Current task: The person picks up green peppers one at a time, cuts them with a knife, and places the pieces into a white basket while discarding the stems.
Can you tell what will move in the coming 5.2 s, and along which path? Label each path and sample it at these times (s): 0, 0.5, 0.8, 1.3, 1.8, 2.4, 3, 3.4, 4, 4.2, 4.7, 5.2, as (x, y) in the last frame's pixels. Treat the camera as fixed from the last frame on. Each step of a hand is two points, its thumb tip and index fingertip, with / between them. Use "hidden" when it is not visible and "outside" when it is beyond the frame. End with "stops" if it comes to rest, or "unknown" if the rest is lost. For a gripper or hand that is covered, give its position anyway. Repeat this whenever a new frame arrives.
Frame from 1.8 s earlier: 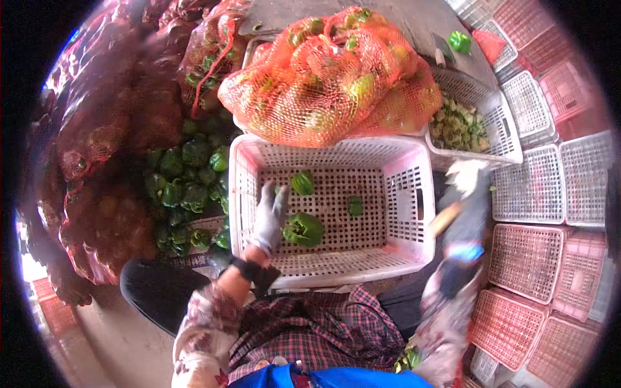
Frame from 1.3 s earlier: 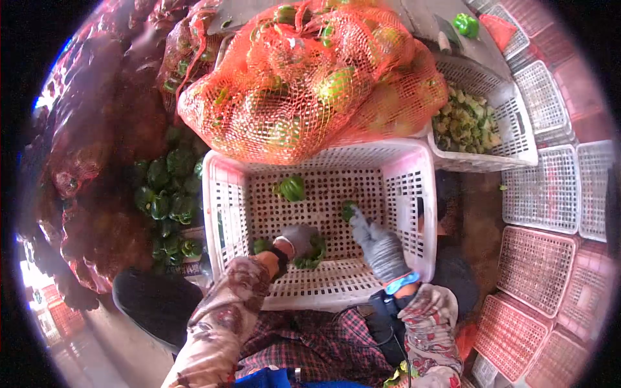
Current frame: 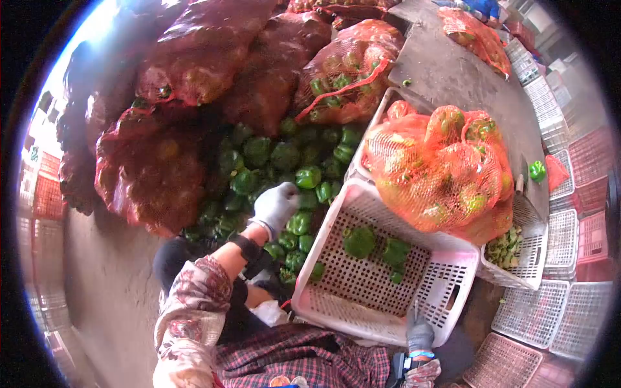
knife with wooden handle: (415, 312) (410, 295) (384, 243) (393, 294) (384, 293) (392, 324) (396, 325) (380, 327) (396, 308) (389, 309) (377, 300) (373, 262)
green bell pepper: hidden (305, 181) (306, 188) (370, 280) (356, 283) (375, 286) (377, 289) (369, 285) (369, 269) stops
green bell pepper: hidden hidden hidden hidden hidden hidden hidden hidden hidden hidden (289, 149) (313, 218)
left hand: (301, 198)/(299, 194) (318, 179)/(306, 162) (325, 192)/(313, 164) (382, 289)/(380, 267) (375, 291)/(382, 275) (371, 269)/(376, 263) (389, 319)/(393, 303) (391, 291)/(387, 279) (416, 238)/(427, 224) (286, 192)/(286, 181) (295, 161)/(290, 140) (315, 234)/(305, 199)
right hand: (410, 317)/(416, 318) (407, 295)/(404, 299) (381, 251)/(377, 238) (384, 295)/(389, 274) (368, 296)/(380, 274) (411, 301)/(396, 294) (383, 305)/(389, 292) (384, 300)/(391, 296) (396, 298)/(391, 294) (386, 298)/(384, 293) (382, 298)/(376, 289) (352, 272)/(377, 241)

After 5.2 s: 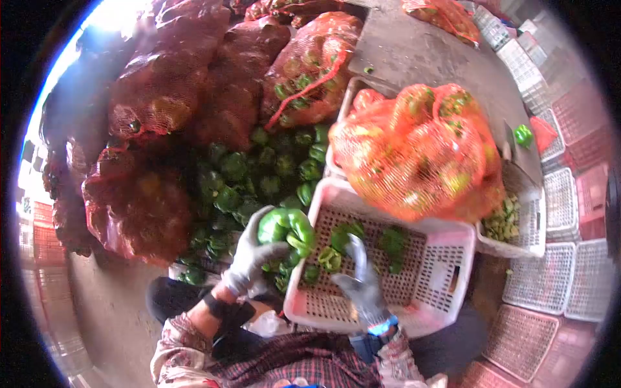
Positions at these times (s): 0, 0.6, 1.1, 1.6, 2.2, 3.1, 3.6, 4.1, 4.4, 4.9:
knife with wooden handle: (356, 264) (404, 336) (411, 312) (403, 310) (400, 308) (407, 310) (424, 318) (418, 310) (405, 302) (357, 296)
green bell pepper: (286, 230) (362, 310) (379, 284) (375, 296) (374, 294) (370, 313) (387, 292) (379, 286) (374, 282) (374, 282)
left hand: (289, 246)/(277, 212) (380, 322)/(383, 306) (400, 314)/(400, 296) (385, 323)/(389, 305) (389, 331)/(394, 309) (387, 340)/(397, 312) (378, 284)/(381, 275) (521, 236)/(521, 224) (306, 179)/(315, 166) (249, 217)/(252, 205)
right hand: (334, 277)/(358, 241) (394, 334)/(396, 303) (396, 319)/(410, 292) (380, 321)/(392, 298) (379, 319)/(398, 294) (400, 324)/(387, 304) (404, 315)/(421, 304) (410, 317)/(416, 314) (395, 314)/(409, 296) (359, 309)/(361, 290)

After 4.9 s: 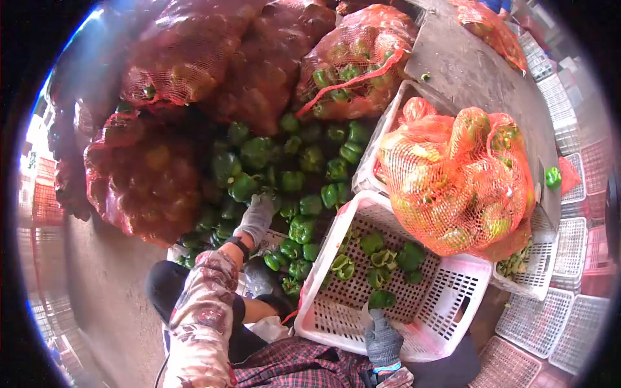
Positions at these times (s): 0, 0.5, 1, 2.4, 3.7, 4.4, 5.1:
knife with wooden handle: (369, 317) (370, 314) (382, 318) (384, 343) (404, 355) (422, 332) (537, 298)
green bell pepper: hidden (274, 227) (369, 302) (415, 322) (412, 321) (408, 339) hidden
left hand: (264, 212)/(269, 199) (281, 232)/(268, 212) (372, 321)/(374, 284) (433, 339)/(444, 325) (415, 306)/(417, 301) (410, 340)/(407, 333) (303, 230)/(302, 227)
right hand: (369, 331)/(375, 313) (372, 322)/(377, 309) (357, 324)/(367, 304) (395, 316)/(407, 309) (422, 335)/(421, 321) (407, 338)/(433, 316) (522, 293)/(515, 283)

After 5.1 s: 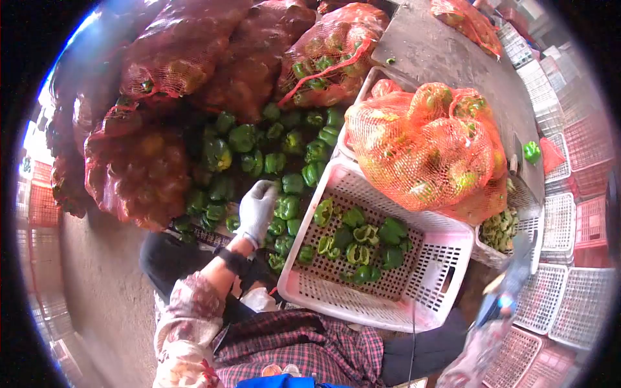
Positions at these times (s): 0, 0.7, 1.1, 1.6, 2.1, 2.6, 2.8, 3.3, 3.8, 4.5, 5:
knife with wooden handle: (520, 250) (349, 231) (392, 268) (393, 293) (387, 308) (404, 286) (402, 286) (397, 286) (393, 286) hidden hidden
green bell pepper: hidden (276, 189) (370, 272) (370, 289) (366, 298) (391, 282) (382, 287) (381, 274) hidden hidden hidden
green bell pepper: hidden hidden hidden hidden hidden hidden hidden hidden hidden (244, 133) (263, 141)
left hand: (281, 193)/(281, 192) (281, 192)/(267, 177) (361, 282)/(361, 251) (368, 296)/(367, 269) (358, 292)/(371, 274) (374, 300)/(378, 283) (372, 307)/(373, 291) (363, 250)/(369, 246) (510, 226)/(509, 212) (248, 148)/(235, 127) (258, 136)/(262, 133)
right hand: (502, 246)/(495, 239) (348, 259)/(363, 235) (348, 278)/(355, 262) (334, 272)/(341, 257) (380, 310)/(373, 304) (387, 288)/(395, 274) (384, 283)/(387, 271) (377, 289)/(382, 279) (386, 288)/(383, 282) (328, 289)/(331, 282) (329, 290)/(334, 288)

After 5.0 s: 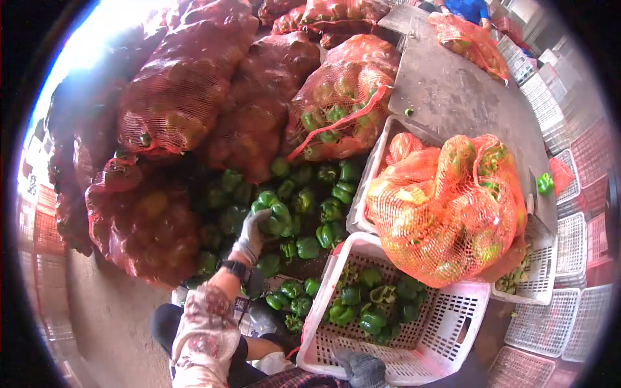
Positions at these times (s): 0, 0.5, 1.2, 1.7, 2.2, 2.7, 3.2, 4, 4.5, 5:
knife with wooden handle: hidden (396, 379) (427, 379) (415, 358) (423, 369) (431, 358) (410, 374) (419, 351) (398, 351) (396, 352)
green bell pepper: (272, 214) (376, 375) (411, 379) (404, 364) (416, 353) (427, 358) (403, 383) hidden hidden hidden
left hand: (267, 210)/(271, 203) (361, 337)/(380, 358) (400, 387)/(415, 355) (396, 374)/(407, 356) (404, 346)/(408, 335) (427, 376)/(423, 355) outside/(398, 385) (511, 317)/(517, 296) (231, 242)/(225, 220) (249, 233)/(241, 206)
right hand: (345, 361)/(349, 358) outside/(403, 364) (415, 386)/(428, 350) (392, 372)/(411, 349) (427, 356)/(435, 345) (418, 360)/(433, 340) outside/(402, 365) (413, 359)/(410, 353) (392, 357)/(397, 352) (393, 356)/(398, 349)

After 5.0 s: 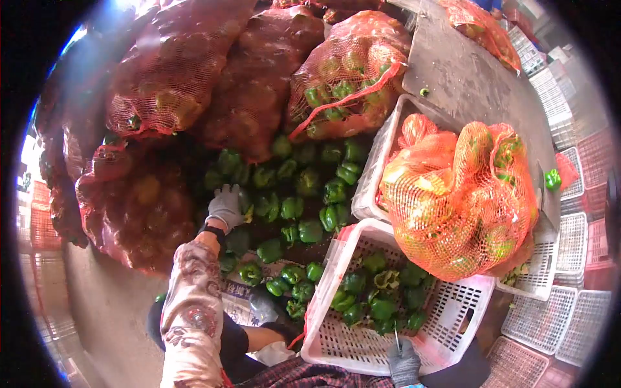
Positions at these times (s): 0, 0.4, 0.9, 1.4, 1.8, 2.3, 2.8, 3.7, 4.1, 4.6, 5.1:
knife with wooden handle: (397, 342) (374, 343) (404, 380) (432, 368) (433, 376) (427, 382) (421, 387) outside outside hidden hidden
large green-yellow bell pepper: (238, 206) (300, 300) (389, 365) (416, 368) (428, 368) (410, 381) (404, 379) (412, 386) (417, 383) outside outside
left hand: (244, 217)/(236, 187) (280, 321)/(300, 270) (369, 379)/(385, 346) (421, 371)/(420, 350) outside/(429, 354) outside/(409, 357) outside/(410, 371) outside/(415, 379) outside/(417, 359) outside/(416, 373) outside
right hand: (394, 346)/(399, 340) (383, 352)/(386, 347) (403, 381)/(411, 377) (424, 379)/(428, 363) (418, 381)/(435, 359) outside/(434, 366) (413, 387)/(406, 367) outside outside/(414, 386) outside/(405, 387) outside

